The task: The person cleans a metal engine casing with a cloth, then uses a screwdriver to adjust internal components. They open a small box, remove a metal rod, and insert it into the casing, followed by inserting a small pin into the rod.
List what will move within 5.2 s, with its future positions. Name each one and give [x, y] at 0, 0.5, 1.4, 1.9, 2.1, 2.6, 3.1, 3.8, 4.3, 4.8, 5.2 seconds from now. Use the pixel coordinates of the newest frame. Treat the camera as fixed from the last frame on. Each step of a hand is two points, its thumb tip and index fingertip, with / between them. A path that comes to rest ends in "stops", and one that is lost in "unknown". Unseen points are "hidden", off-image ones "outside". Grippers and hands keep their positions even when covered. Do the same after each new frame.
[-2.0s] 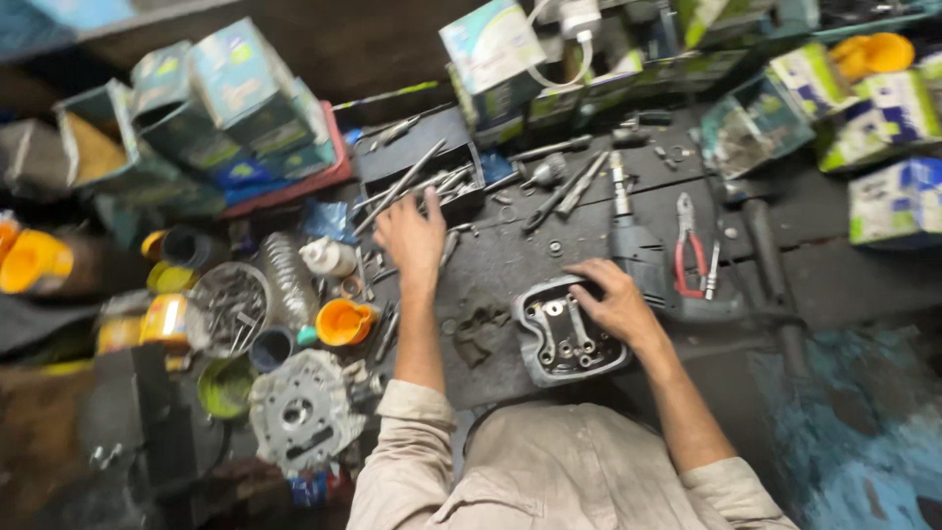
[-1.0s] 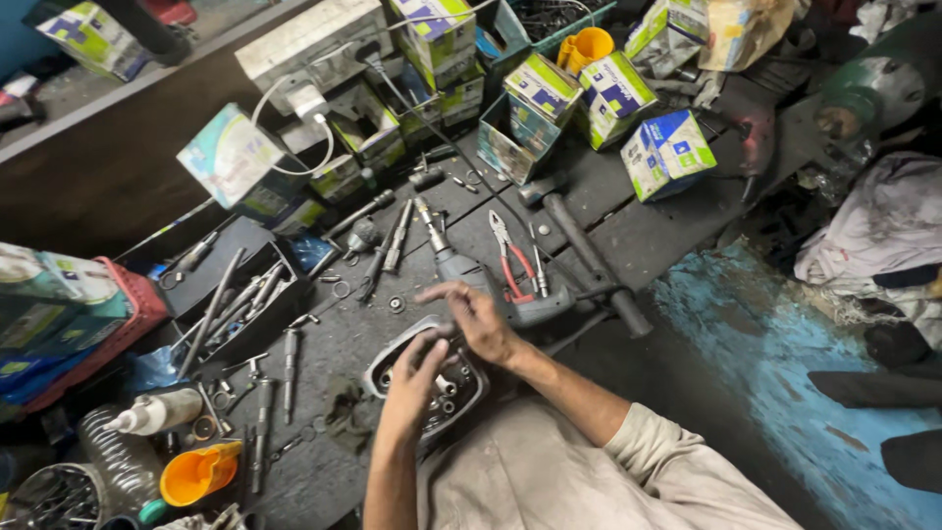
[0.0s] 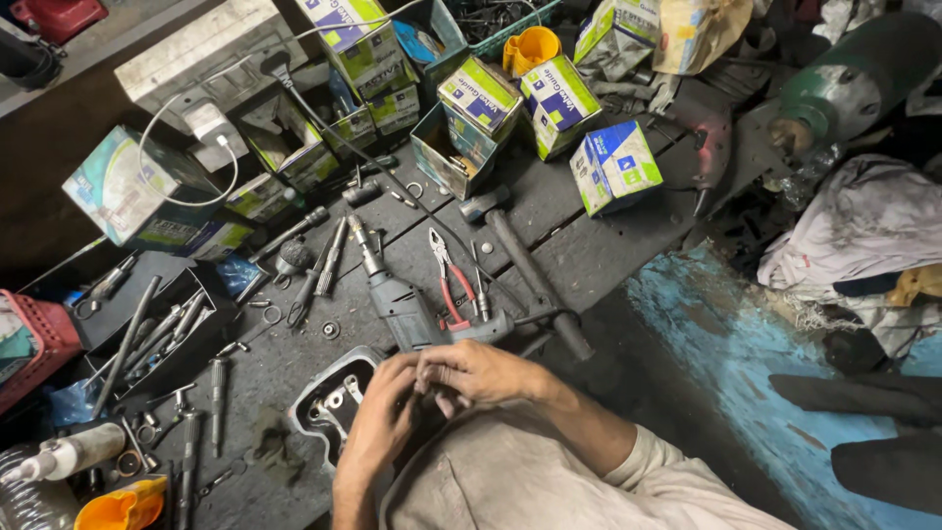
left hand: [419, 397]/[424, 369] [394, 425]/[406, 427] [274, 476]/[271, 460] [295, 435]/[300, 416] [298, 435]/[304, 414] [294, 435]/[302, 413] [285, 431]/[298, 412] [290, 422]/[295, 405] [269, 420]/[273, 395] [159, 418]/[129, 397] outside
right hand: [422, 375]/[424, 390] [422, 404]/[421, 415] [351, 362]/[334, 349] [364, 353]/[355, 357] [367, 353]/[359, 356] [360, 366]/[352, 366] [362, 370]/[354, 372] [390, 379]/[376, 367] [386, 406]/[365, 331] [413, 364]/[401, 360] [408, 350]/[396, 352]

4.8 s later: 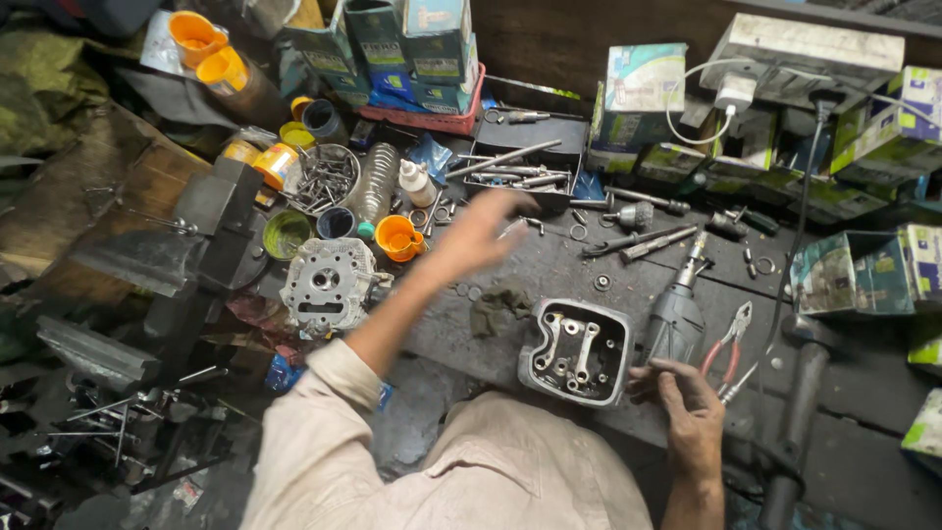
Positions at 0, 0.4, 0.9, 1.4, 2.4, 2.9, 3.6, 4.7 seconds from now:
open teal carton with brown interior: [324, 44] [318, 14] outside [267, 8] [269, 14] [269, 14] [269, 14] hidden
teal carton with light blue lid: hidden hidden [331, 45] [331, 45] [327, 40] [334, 12] [327, 5] [326, 44]
left hand: [530, 225]/[532, 197] [356, 9]/outside outside [312, 12]/outside outside outside [369, 3]/outside [390, 28]/[382, 9]
right hand: [667, 375]/[654, 361] [666, 362]/[649, 351] [640, 347]/[627, 336] [590, 326]/[581, 319] [606, 341]/[598, 331] [587, 326]/[577, 319] [558, 309]/[548, 304] [574, 330]/[566, 320]

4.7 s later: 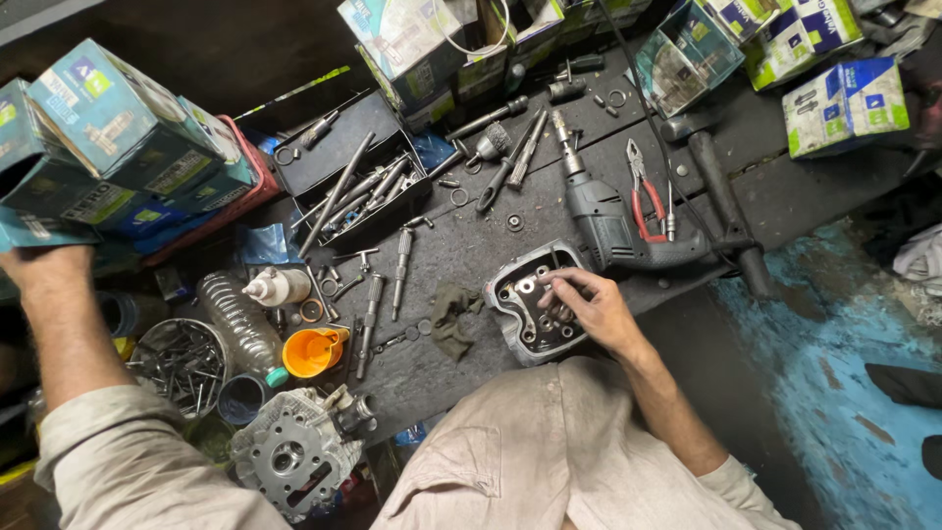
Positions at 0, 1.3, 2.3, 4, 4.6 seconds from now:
teal carton with light blue lid: [41, 236] [26, 219] [70, 234] hidden hidden
thin metal valve rod: hidden hidden hidden [566, 239] [632, 219]
left hand: [101, 156]/[64, 139] [85, 134]/[53, 114] [120, 168]/[69, 147] unknown
right hand: [553, 282]/[538, 278] [561, 273]/[546, 268] [558, 271]/[543, 267] [577, 260]/[571, 272] [615, 291]/[613, 265]

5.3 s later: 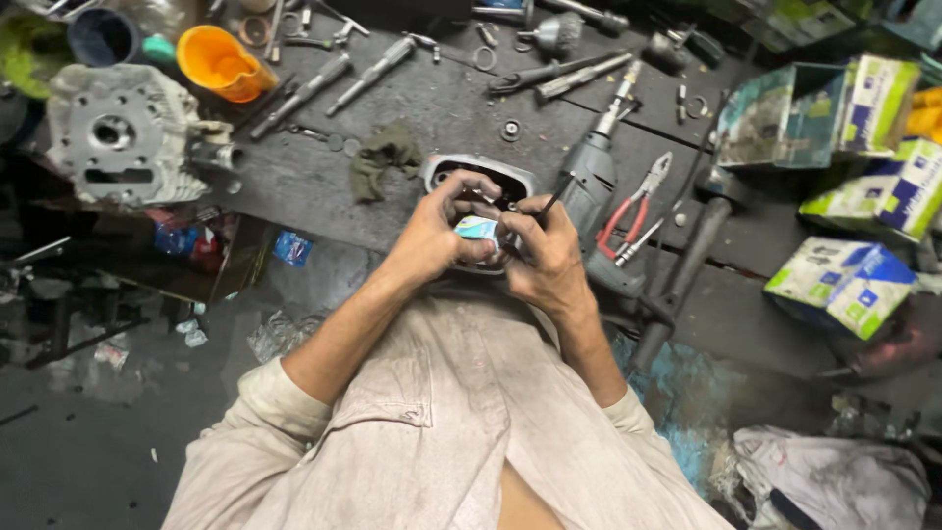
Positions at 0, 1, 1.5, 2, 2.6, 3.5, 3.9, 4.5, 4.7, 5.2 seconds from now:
small teal and white box: [477, 231] [457, 215] [344, 244] [414, 241] hidden hidden [278, 275] stops
small blue plastic packet: hidden hidden hidden [545, 185] [483, 198] [501, 231] [450, 228] [313, 198] [307, 210] [327, 190]
flat knife with dark handle: [548, 71] [548, 71] [548, 71] [548, 71] [548, 71] [548, 71] [548, 71] [548, 71] [548, 71] [516, 118]
thin metal valve rod: [555, 197] [546, 184] [542, 178] [536, 174] [528, 169] [532, 173] [534, 175] hidden hidden hidden
left hand: [491, 254]/[494, 196] [459, 233]/[461, 181] [433, 229]/[397, 147] [422, 275]/[426, 199] [439, 243]/[436, 198] [462, 244]/[472, 182] [434, 233]/[430, 219] [305, 183]/[311, 190] [298, 197]/[303, 202] [312, 182]/[321, 176]
right hand: [500, 248]/[506, 219] [479, 225]/[479, 216] [517, 199]/[495, 174] [560, 171]/[529, 152] [497, 209]/[478, 153] [508, 231]/[530, 220] [466, 232]/[476, 216] [539, 108]/[591, 67] [544, 106]/[589, 69] [516, 73]/[491, 66]

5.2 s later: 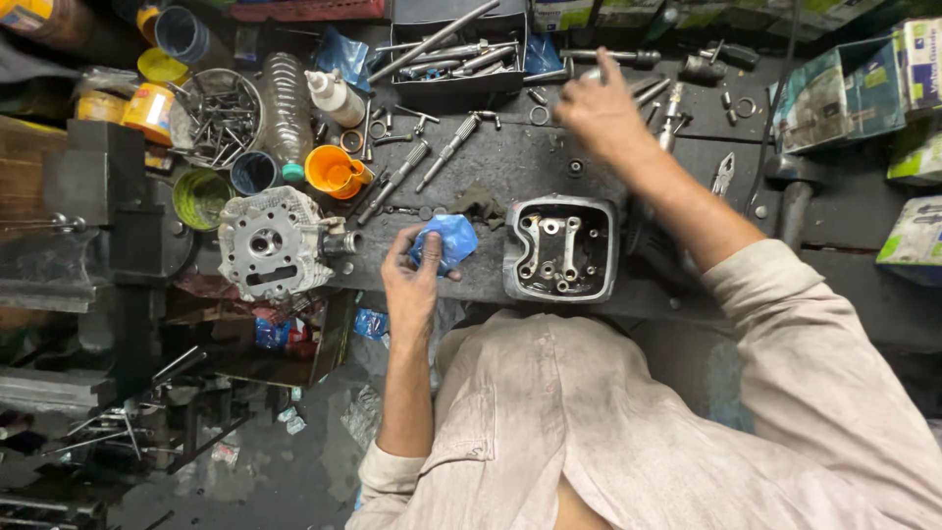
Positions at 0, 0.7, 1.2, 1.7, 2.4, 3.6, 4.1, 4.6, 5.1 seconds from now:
small blue plastic packet: [446, 241] [469, 185] [534, 149] [558, 156] [602, 204] [525, 235] [511, 243] [451, 220] [447, 221]
flat knife with dark handle: [589, 149] [564, 218] [559, 197] [566, 205] [553, 207] [569, 179] [533, 167] [510, 150] [465, 153]
left hand: [435, 236]/[437, 231] [458, 175]/[459, 169] [517, 154]/[513, 140] [539, 172]/[538, 156] [567, 228]/[581, 207] [520, 242]/[523, 223] [514, 265]/[520, 263] [448, 235]/[454, 226] [450, 242]/[436, 223]
right hand: [581, 110]/[557, 110] [557, 242]/[550, 214] [582, 243]/[578, 196] [586, 246]/[581, 198] [578, 256]/[583, 236] [554, 222]/[553, 208] [535, 198]/[530, 185] [490, 171]/[506, 125] [506, 165]/[474, 169]

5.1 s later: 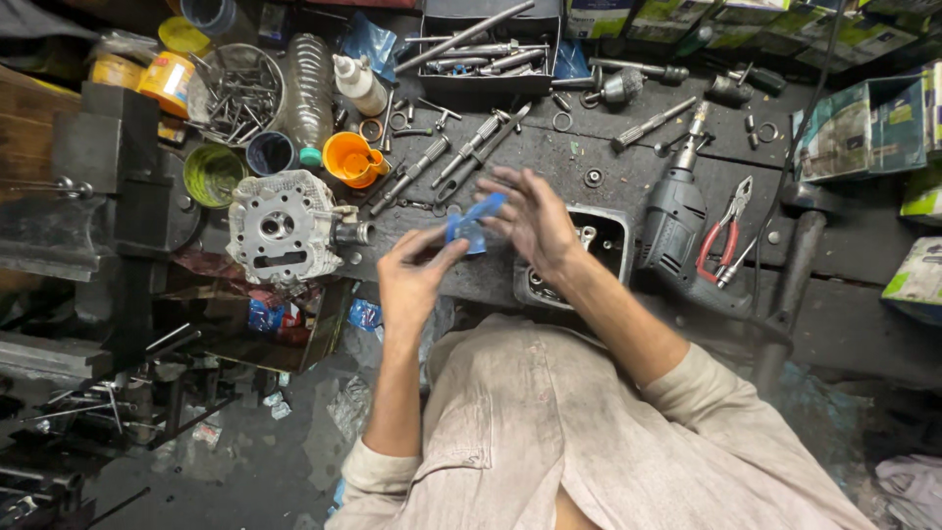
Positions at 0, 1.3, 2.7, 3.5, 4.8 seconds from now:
small blue plastic packet: [469, 225] [595, 216] stops
thin metal valve rod: [671, 141] [671, 141] [679, 143] [610, 190] [615, 235]
short metal valve guide: hidden [565, 244] [492, 238] [508, 234] [542, 247]
short metal valve guide: hidden [577, 237] [706, 152] hidden hidden
left hand: [466, 245]/[453, 224] [578, 260]/[565, 230] [476, 243]/[487, 235] [540, 251]/[532, 241] [578, 254]/[552, 258]
right hand: [528, 173]/[493, 172] [598, 197]/[564, 201] [721, 137]/[719, 118] [635, 173]/[637, 181] [635, 239]/[628, 225]

